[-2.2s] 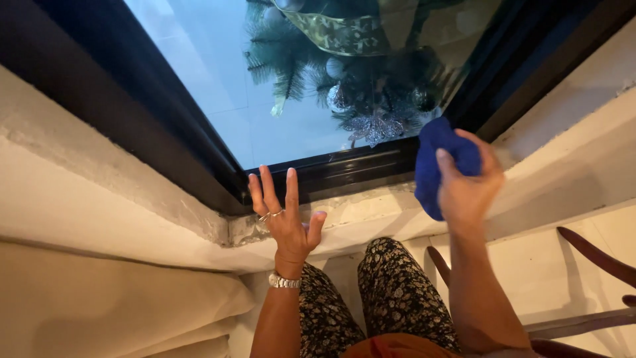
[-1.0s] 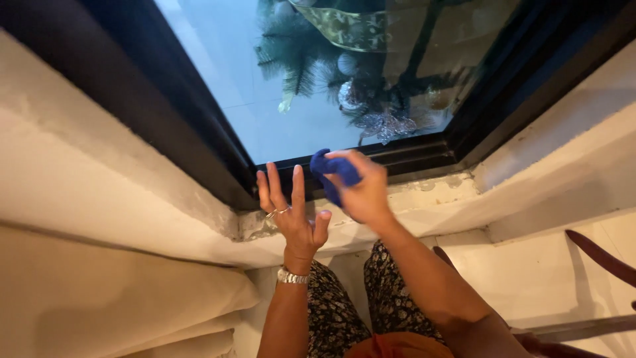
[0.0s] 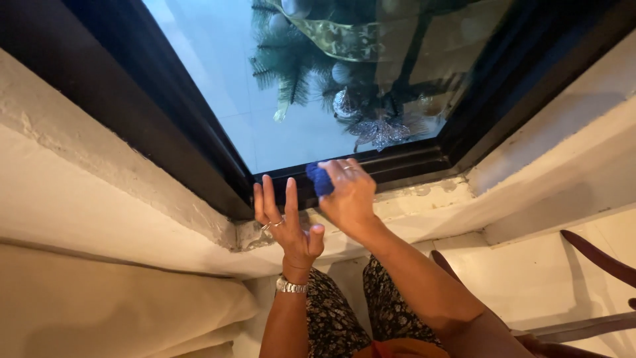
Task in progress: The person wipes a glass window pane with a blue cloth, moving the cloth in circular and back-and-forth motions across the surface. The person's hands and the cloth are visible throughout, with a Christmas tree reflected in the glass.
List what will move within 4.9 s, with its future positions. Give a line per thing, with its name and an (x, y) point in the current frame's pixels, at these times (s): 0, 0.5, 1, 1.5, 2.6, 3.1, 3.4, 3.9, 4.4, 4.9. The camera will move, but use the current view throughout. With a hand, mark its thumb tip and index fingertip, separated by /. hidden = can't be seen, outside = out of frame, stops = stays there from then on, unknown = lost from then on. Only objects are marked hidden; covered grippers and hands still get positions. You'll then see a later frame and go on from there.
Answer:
blue cloth: (320, 178) (378, 184) (445, 125) (409, 157) (399, 140) (352, 177) (400, 174) (503, 84) (389, 110) (359, 179)
left hand: (323, 231)/(293, 180) (314, 234)/(286, 180) (322, 228)/(293, 180) (350, 215)/(325, 170) (351, 216)/(325, 171) (344, 224)/(308, 174) (338, 225)/(303, 173) (345, 221)/(318, 177) (351, 222)/(324, 175) (353, 218)/(324, 176)
right hand: (327, 181)/(319, 170) (373, 166)/(387, 148) (441, 130)/(457, 107) (411, 164)/(409, 143) (408, 145)/(398, 130) (358, 173)/(345, 166) (403, 162)/(412, 134) (502, 91)/(542, 67) (387, 114)/(373, 102) (351, 187)/(337, 174)

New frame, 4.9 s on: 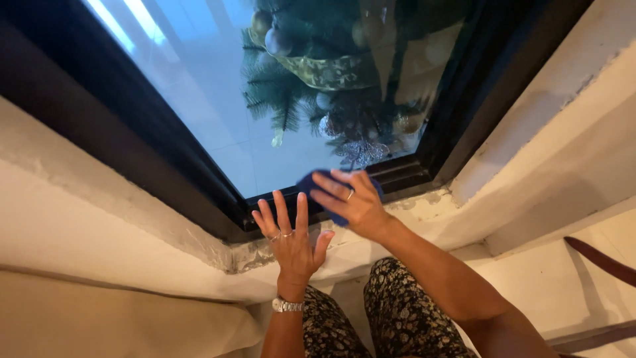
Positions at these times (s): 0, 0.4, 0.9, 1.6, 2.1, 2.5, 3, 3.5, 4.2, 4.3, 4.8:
blue cloth: (333, 194) (458, 50) (337, 112) (363, 112) (362, 23) (303, 110) (315, 167) outside (275, 125) (278, 132) (314, 75)
left hand: (334, 232)/(304, 194) (370, 222)/(345, 186) (366, 233)/(337, 194) (362, 233)/(325, 197) (358, 235)/(322, 200) (350, 231)/(319, 199) (360, 236)/(323, 202) (331, 218)/(290, 193) (336, 227)/(293, 195) (339, 228)/(294, 195) (341, 233)/(299, 201)
right hand: (325, 202)/(313, 191) (455, 74)/(465, 39) (328, 120)/(322, 106) (404, 113)/(399, 110) (352, 5)/outside (293, 105)/(284, 112) (335, 181)/(309, 166) outside (269, 132)/(245, 128) (272, 145)/(247, 135) (387, 129)/(357, 117)

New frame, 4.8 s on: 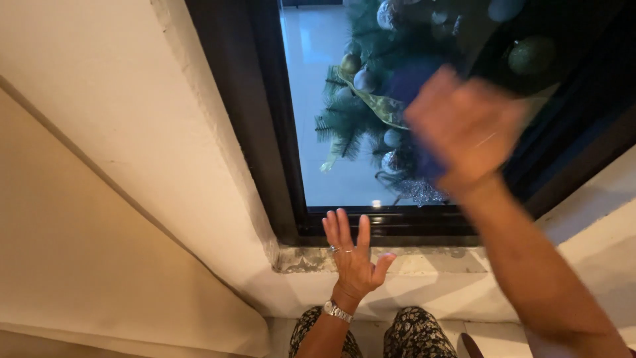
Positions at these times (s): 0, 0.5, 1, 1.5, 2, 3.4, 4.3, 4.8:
blue cloth: (422, 109) (374, 54) (345, 126) (392, 62) (315, 72) (579, 65) (474, 153) (481, 126)
left hand: (395, 256)/(364, 216) (392, 255)/(365, 217) (389, 257)/(360, 219) (387, 256)/(356, 219) (384, 259)/(354, 220) (412, 258)/(386, 222) (418, 255)/(393, 218) (409, 256)/(384, 221)
right hand: (475, 166)/(453, 149) (364, 21)/(360, 5) (332, 128)/(322, 122) (403, 32)/(383, 15) (302, 49)/(291, 42) (575, 65)/(591, 43) (460, 151)/(459, 147) (521, 138)/(522, 133)

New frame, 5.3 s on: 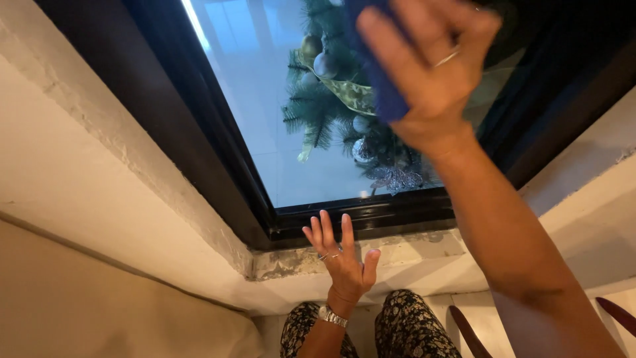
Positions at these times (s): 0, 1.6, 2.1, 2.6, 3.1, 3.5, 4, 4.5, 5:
blue cloth: (383, 58) (288, 64) (298, 145) (337, 46) (233, 82) (250, 125) (277, 165) (292, 195) (328, 120)
left hand: (375, 251)/(347, 217) (370, 256)/(342, 222) (369, 260)/(343, 224) (341, 257)/(311, 226) (333, 255)/(303, 224) (331, 257)/(301, 225) (337, 256)/(301, 224) (336, 256)/(299, 225) (332, 257)/(301, 225)
right hand: (367, 30)/(371, 15) (274, 61)/(266, 47) (289, 147)/(275, 147) (355, 20)/outside (210, 34)/(172, 24) (248, 126)/(223, 115) (265, 174)/(241, 161) (285, 204)/(271, 201) (310, 110)/(306, 107)

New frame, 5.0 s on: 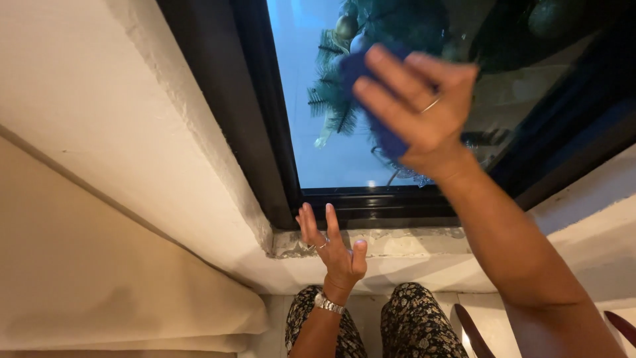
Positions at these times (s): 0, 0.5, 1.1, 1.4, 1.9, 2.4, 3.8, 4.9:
blue cloth: (383, 97) (355, 158) (544, 92) (460, 123) (379, 167) (552, 107) (508, 170) (425, 205)
left hand: (360, 240)/(330, 206) (361, 241)/(330, 206) (368, 243)/(338, 207) (370, 242)/(339, 206) (371, 241)/(344, 204) stops
right hand: (362, 86)/(365, 81) (347, 159)/(327, 155) (548, 101)/(555, 74) (458, 115)/(460, 108) (370, 167)/(359, 161) (539, 116)/(552, 102) (506, 175)/(516, 156) (424, 208)/(424, 198)

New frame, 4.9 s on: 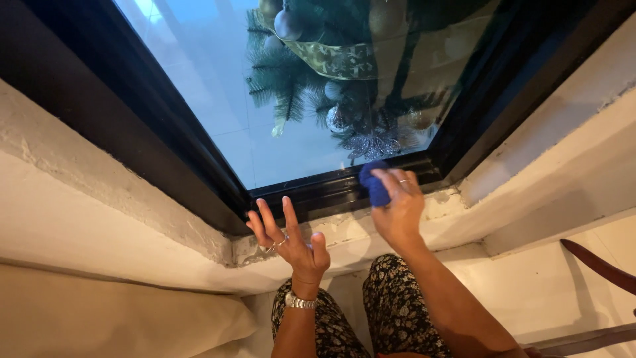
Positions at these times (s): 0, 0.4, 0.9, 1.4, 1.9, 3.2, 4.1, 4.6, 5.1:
blue cloth: (376, 183) (392, 184) (375, 164) (341, 203) (292, 225) (319, 183) (342, 146) (313, 171) (332, 73)
left hand: (318, 232)/(286, 198) (312, 230)/(285, 199) (315, 231)/(289, 197) (321, 238)/(304, 204) (317, 226)/(275, 205) (338, 183)/(318, 166) (372, 162)/(387, 129) (332, 187)/(336, 163) (372, 100)/(364, 41)
right hand: (375, 185)/(373, 176) (388, 178)/(395, 159) (370, 168)/(370, 151) (328, 192)/(330, 172) (377, 196)/(374, 161) (387, 176)/(417, 144) stops

